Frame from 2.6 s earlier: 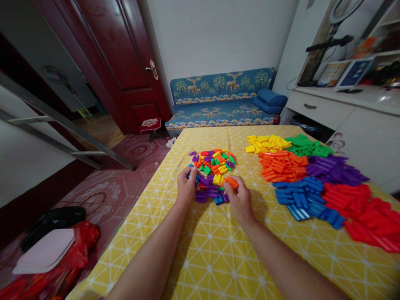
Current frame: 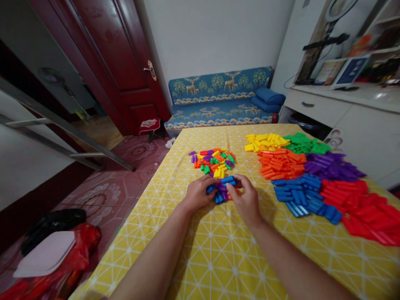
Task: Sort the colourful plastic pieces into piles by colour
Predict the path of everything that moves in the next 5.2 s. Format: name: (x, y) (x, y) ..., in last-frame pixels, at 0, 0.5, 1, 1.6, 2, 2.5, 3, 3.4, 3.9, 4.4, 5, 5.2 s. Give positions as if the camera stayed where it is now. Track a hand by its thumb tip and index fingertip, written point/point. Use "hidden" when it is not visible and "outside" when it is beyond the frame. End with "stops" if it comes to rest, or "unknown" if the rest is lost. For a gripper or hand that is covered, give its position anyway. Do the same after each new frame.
orange plastic piece: (230, 194) (230, 194) (230, 194) (243, 198) (243, 198) (243, 198) (243, 198) (243, 198) (243, 198) (243, 198) (239, 195) (225, 195)
blue plastic piece: (211, 189) (210, 188) (211, 188) (209, 193) (211, 196) (221, 185) (291, 173) (311, 183) (311, 181) (311, 181) (311, 181) hidden
left hand: (215, 191)/(220, 184) (215, 189)/(219, 184) (219, 191)/(220, 182) (214, 193)/(220, 178) (218, 199)/(226, 186) (221, 194)/(221, 182) (218, 191)/(219, 183) (217, 190)/(218, 183) (217, 189)/(218, 183) (217, 189)/(218, 183) (206, 178)/(208, 181) (190, 169)/(194, 173)

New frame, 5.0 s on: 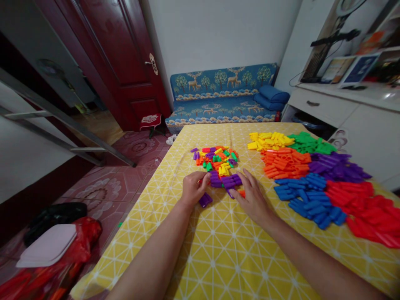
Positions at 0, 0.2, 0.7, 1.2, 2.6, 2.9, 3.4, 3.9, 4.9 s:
orange plastic piece: (242, 193) (227, 193) hidden hidden hidden (228, 198) stops
purple plastic piece: hidden (224, 180) (224, 181) (221, 181) hidden (223, 182) (225, 179) (237, 173) hidden
purple plastic piece: hidden hidden hidden hidden (198, 165) (195, 169) (186, 189) stops
purple plastic piece: hidden hidden hidden hidden hidden hidden (216, 190) (213, 181) (212, 179)
left hand: (209, 175)/(211, 178) (192, 166)/(197, 170) (211, 191)/(216, 171) (213, 187)/(212, 172) (201, 165)/(197, 163) (195, 164)/(194, 164) (228, 198)/(228, 194) (221, 184)/(220, 178) (220, 183)/(217, 174)
right hand: (233, 187)/(237, 173) (227, 174)/(229, 166) (227, 188)/(223, 174) (219, 184)/(218, 174) (217, 186)/(219, 170) (228, 178)/(228, 169) (224, 182)/(226, 172) (240, 171)/(239, 170) (336, 149)/(335, 150)

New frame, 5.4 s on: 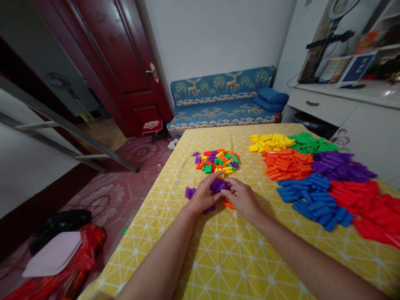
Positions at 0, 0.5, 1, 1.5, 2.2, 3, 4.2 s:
purple plastic piece: (218, 185) (334, 143) (325, 154) hidden hidden hidden hidden
purple plastic piece: hidden (215, 181) (218, 180) (227, 184) hidden hidden hidden
green plastic piece: hidden hidden hidden hidden hidden (234, 166) (225, 174)
left hand: (227, 194)/(224, 173) (217, 185)/(220, 172) (218, 182)/(219, 171) (225, 189)/(223, 176) (219, 182)/(219, 180) (215, 181)/(219, 180) (221, 175)/(222, 172)
right hand: (223, 192)/(220, 182) (331, 142)/(325, 139) (317, 155)/(310, 151) (232, 185)/(228, 178) unknown

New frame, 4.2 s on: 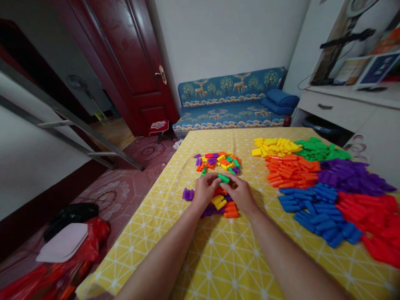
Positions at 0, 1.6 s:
green plastic piece: (224, 178) (303, 144)
right hand: (222, 182)/(221, 174) (296, 143)/(299, 138)

